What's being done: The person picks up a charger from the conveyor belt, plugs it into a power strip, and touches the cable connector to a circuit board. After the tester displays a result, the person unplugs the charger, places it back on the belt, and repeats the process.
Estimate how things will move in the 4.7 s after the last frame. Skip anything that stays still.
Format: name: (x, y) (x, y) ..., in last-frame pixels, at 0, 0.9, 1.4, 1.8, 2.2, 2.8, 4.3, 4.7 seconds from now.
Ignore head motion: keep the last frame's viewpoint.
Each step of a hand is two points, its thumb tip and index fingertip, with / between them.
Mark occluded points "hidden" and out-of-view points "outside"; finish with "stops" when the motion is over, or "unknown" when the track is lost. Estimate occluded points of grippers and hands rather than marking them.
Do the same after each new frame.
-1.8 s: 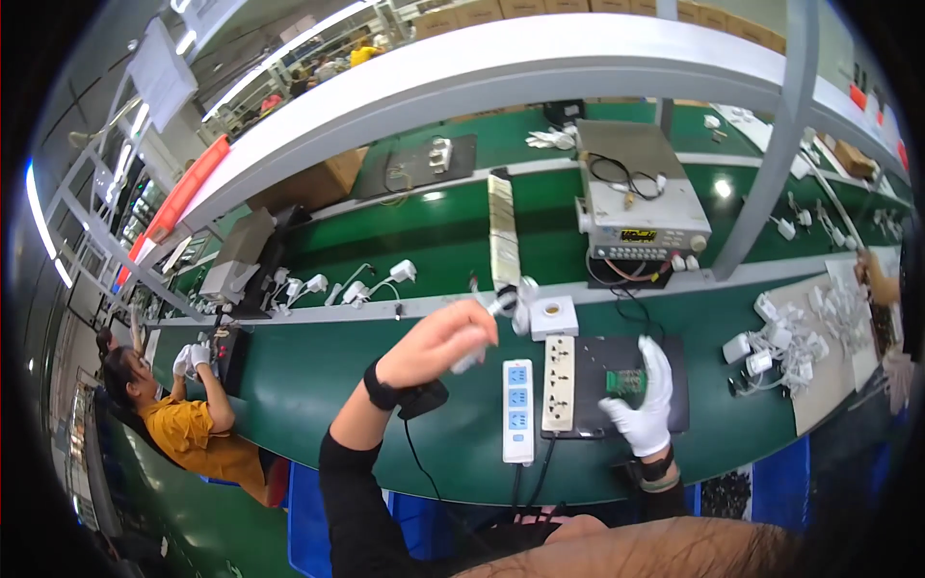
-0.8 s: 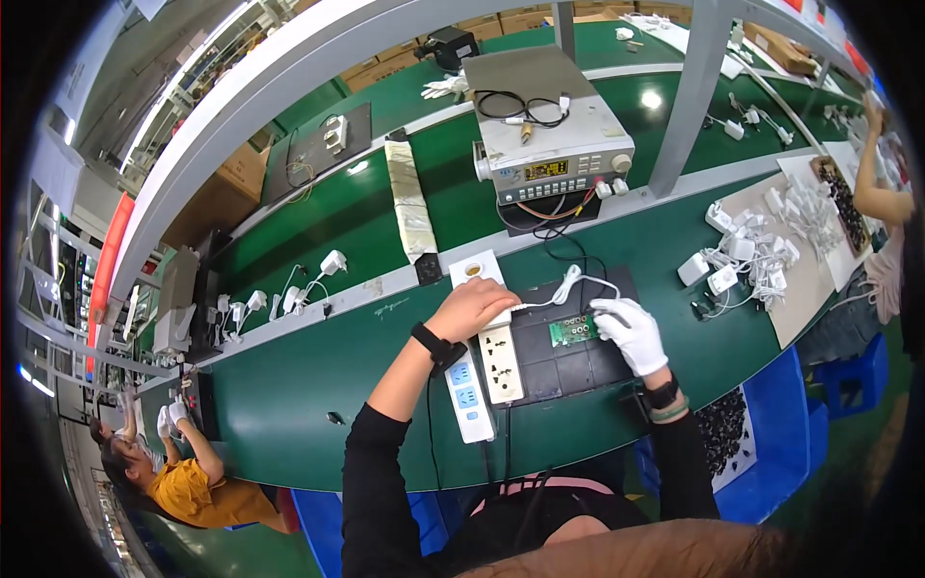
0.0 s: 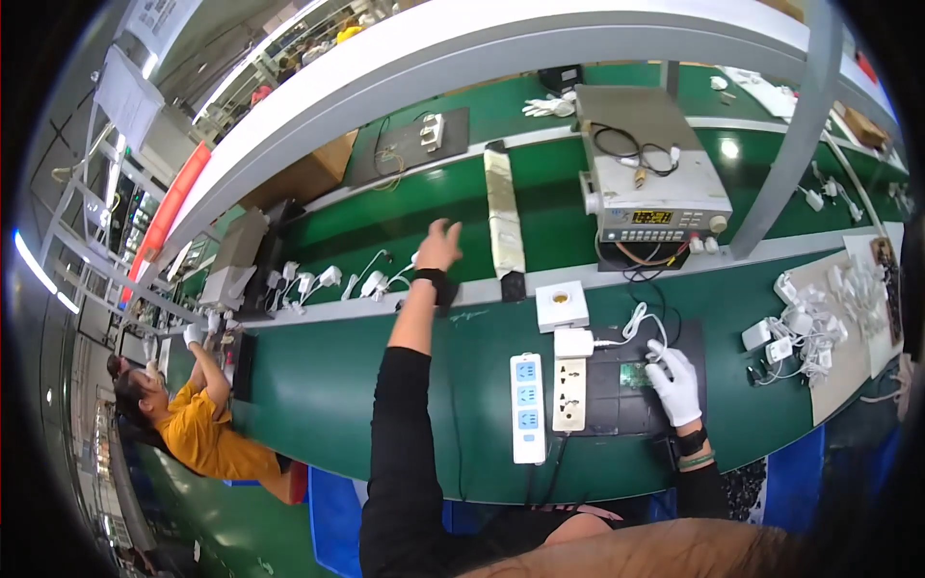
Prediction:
white charger with cable: (574, 342) (570, 340) (570, 340) (570, 340) (575, 342) (522, 196) (571, 203) (571, 203)
white charger with cable: hidden (506, 426) (552, 379) (565, 405) (564, 400) (559, 399) (574, 398) (574, 398)
white charger with cable: (374, 283) (374, 283) (374, 283) (374, 283) (374, 283) (374, 283) (518, 366) (570, 332)
left hand: (458, 227)/(443, 221) (514, 449)/(534, 417) (575, 358)/(575, 377) (596, 399)/(588, 400) (565, 353)/(571, 325) (526, 215)/(513, 183) (535, 394)/(552, 364) (576, 320)/(582, 322)
right hand: (651, 368)/(650, 350) (600, 418)/(666, 348) (653, 496)/(656, 492) (688, 406)/(686, 397) (651, 367)/(648, 357) (640, 363)/(635, 351) (580, 501)/(560, 463) (725, 400)/(711, 390)

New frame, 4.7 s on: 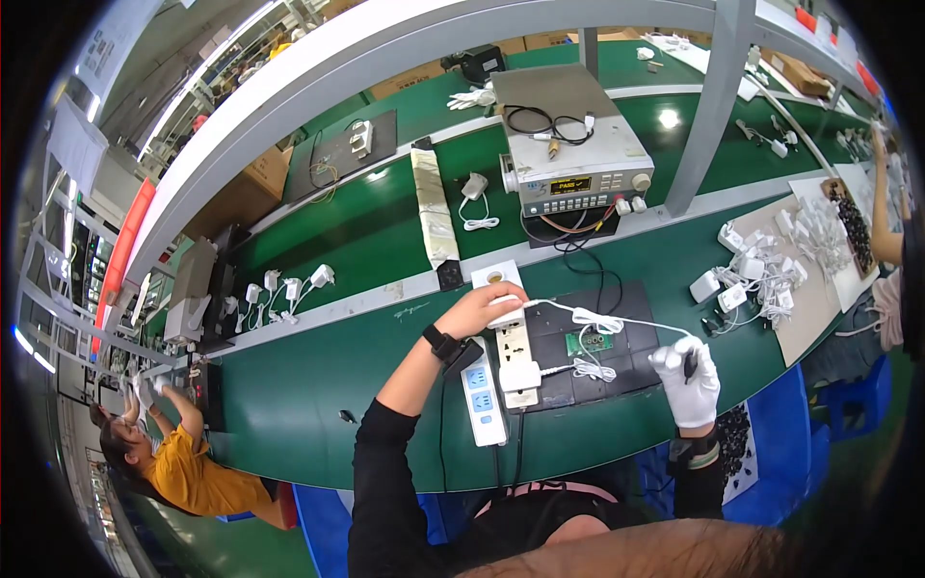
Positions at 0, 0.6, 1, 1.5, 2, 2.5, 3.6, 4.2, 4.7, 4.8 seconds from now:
white charger with cable: (519, 376) (519, 377) (465, 264) (443, 195) (435, 221) (505, 177) (505, 177) (505, 177) hidden hidden
white charger with cable: (321, 275) (321, 275) (321, 275) (321, 275) (321, 275) (321, 275) (450, 383) (513, 359) (521, 377) (520, 379)
left hand: (514, 298)/(521, 300) (510, 362)/(521, 344) (448, 277)/(458, 241) (423, 213)/(432, 195) (406, 213)/(443, 193) (447, 198)/(447, 193) (438, 398)/(443, 341) (513, 352)/(527, 347) (490, 350)/(496, 323) (497, 336)/(497, 305)
right hand: (680, 356)/(664, 348) (598, 333)/(596, 320) (593, 329)/(590, 313) (593, 337)/(591, 322) (590, 338)/(588, 317) (589, 336)/(588, 316) (522, 389)/(556, 312) (659, 431)/(658, 428) (598, 336)/(595, 323) (597, 335)/(593, 322)

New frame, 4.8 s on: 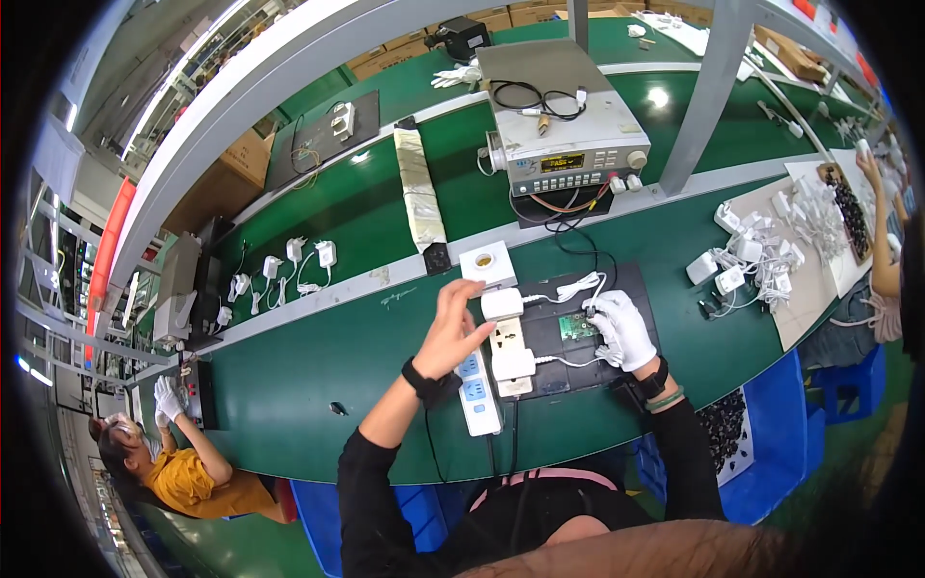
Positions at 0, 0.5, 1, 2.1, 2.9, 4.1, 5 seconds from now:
white charger with cable: (502, 303) (456, 260) (440, 186) hidden hidden hidden hidden
white charger with cable: (513, 364) (515, 362) (519, 363) (470, 158) stops
white charger with cable: (327, 253) (327, 253) (327, 253) (407, 366) (503, 303) (511, 304) (502, 303)
white charger with cable: (295, 249) (295, 249) (295, 249) (295, 249) (295, 249) (295, 249) (328, 272)
left hand: (488, 322)/(488, 289) (458, 276)/(446, 242) (414, 196)/(402, 180) (404, 380)/(375, 373) (495, 337)/(493, 298) (396, 181)/(382, 176) (325, 267)/(318, 283)
right hand: (592, 318)/(588, 304) (595, 310)/(590, 296) (585, 323)/(580, 305) (514, 431)/(496, 383) (594, 317)/(589, 302) (594, 324)/(586, 301) (616, 321)/(638, 280)

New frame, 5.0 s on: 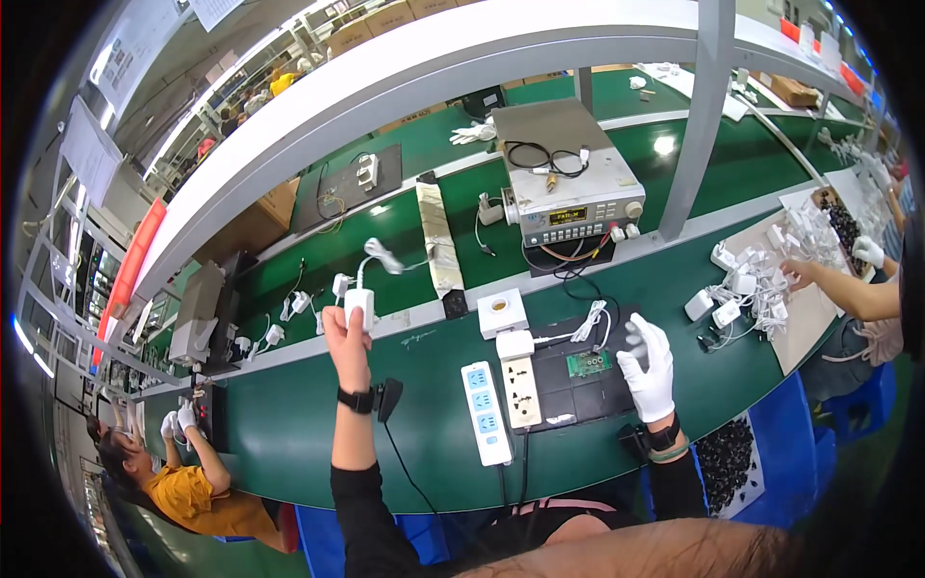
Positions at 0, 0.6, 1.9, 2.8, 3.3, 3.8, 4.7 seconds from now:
white charger with cable: (358, 308) (484, 377) (523, 394) stops
left hand: (352, 306)/(345, 320) (477, 373)/(485, 359) (524, 400)/(529, 382) unknown
right hand: (616, 356)/(634, 317) (596, 445)/(593, 434) (609, 371)/(611, 353) (593, 358)/(593, 345) unknown

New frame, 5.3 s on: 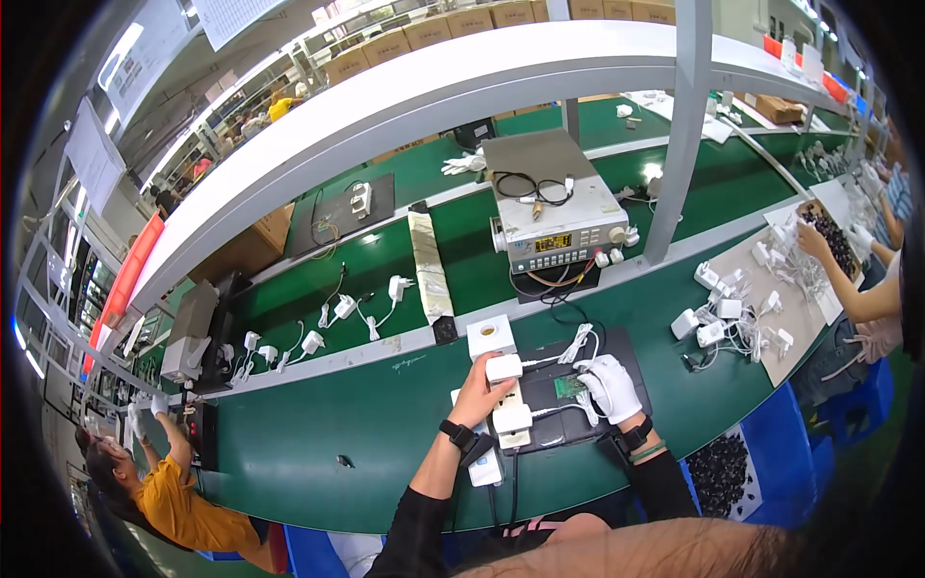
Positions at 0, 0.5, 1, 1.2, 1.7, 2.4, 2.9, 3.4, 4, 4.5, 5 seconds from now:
white charger with cable: (503, 367) (504, 368) (446, 306) (434, 267) (445, 247) (496, 265) (496, 265) (496, 265) (496, 265) hidden hidden
white charger with cable: (512, 418) (513, 418) (511, 419) (511, 421) (510, 422) (514, 421) (513, 414) (513, 414) (513, 414) (513, 414) (480, 355)
white charger with cable: (397, 288) (397, 288) (397, 288) (397, 288) (397, 288) (392, 286) (467, 429) (488, 354) (474, 356) (507, 361) (508, 361)
left hand: (511, 380)/(497, 354) (513, 381)/(496, 354) (444, 325)/(428, 300) (421, 281)/(400, 257) (450, 270)/(435, 251) (390, 297)/(387, 286) (461, 459)/(458, 442) (503, 361)/(503, 353) (499, 348)/(506, 348) (534, 363)/(539, 353) (480, 373)/(489, 335)
right hand: (583, 376)/(582, 367) (583, 377)/(583, 368) (589, 365)/(584, 351) (587, 363)/(582, 346) (571, 378)/(561, 360) (578, 383)/(573, 361) (534, 392)/(540, 348) (624, 401)/(592, 402) (633, 414)/(615, 416) (591, 377)/(586, 365) (583, 369)/(578, 354)

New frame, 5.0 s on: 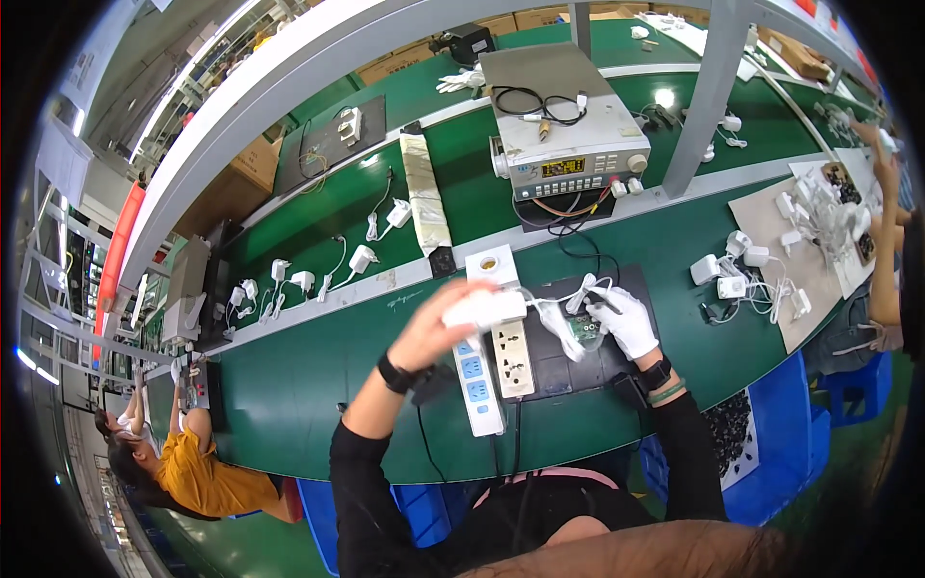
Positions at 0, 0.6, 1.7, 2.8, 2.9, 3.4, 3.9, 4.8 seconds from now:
white charger with cable: (474, 309) (486, 173) (486, 173) hidden hidden hidden hidden hidden
white charger with cable: (510, 303) (509, 311) (505, 314) (504, 309) (504, 309) (398, 162) hidden hidden
white charger with cable: (399, 212) (405, 213) (466, 326) (513, 370) (514, 370) (514, 369) (503, 369) (517, 368)
white charger with cable: (361, 259) (361, 259) (361, 259) (361, 259) (361, 259) (361, 259) (400, 243) (479, 288)
left hand: (477, 324)/(488, 278) (406, 218)/(400, 204) (448, 357)/(455, 337) (500, 333)/(494, 293) (501, 329)/(495, 288) (414, 184)/(396, 156) (392, 252)/(390, 245) (459, 270)/(475, 261)
right hand: (593, 313)/(587, 296) (586, 327)/(580, 310) (545, 463)/(527, 421) (595, 320)/(592, 304) (596, 316)/(593, 299) (589, 318)/(581, 303) (580, 324)/(576, 301) (636, 354)/(626, 358)

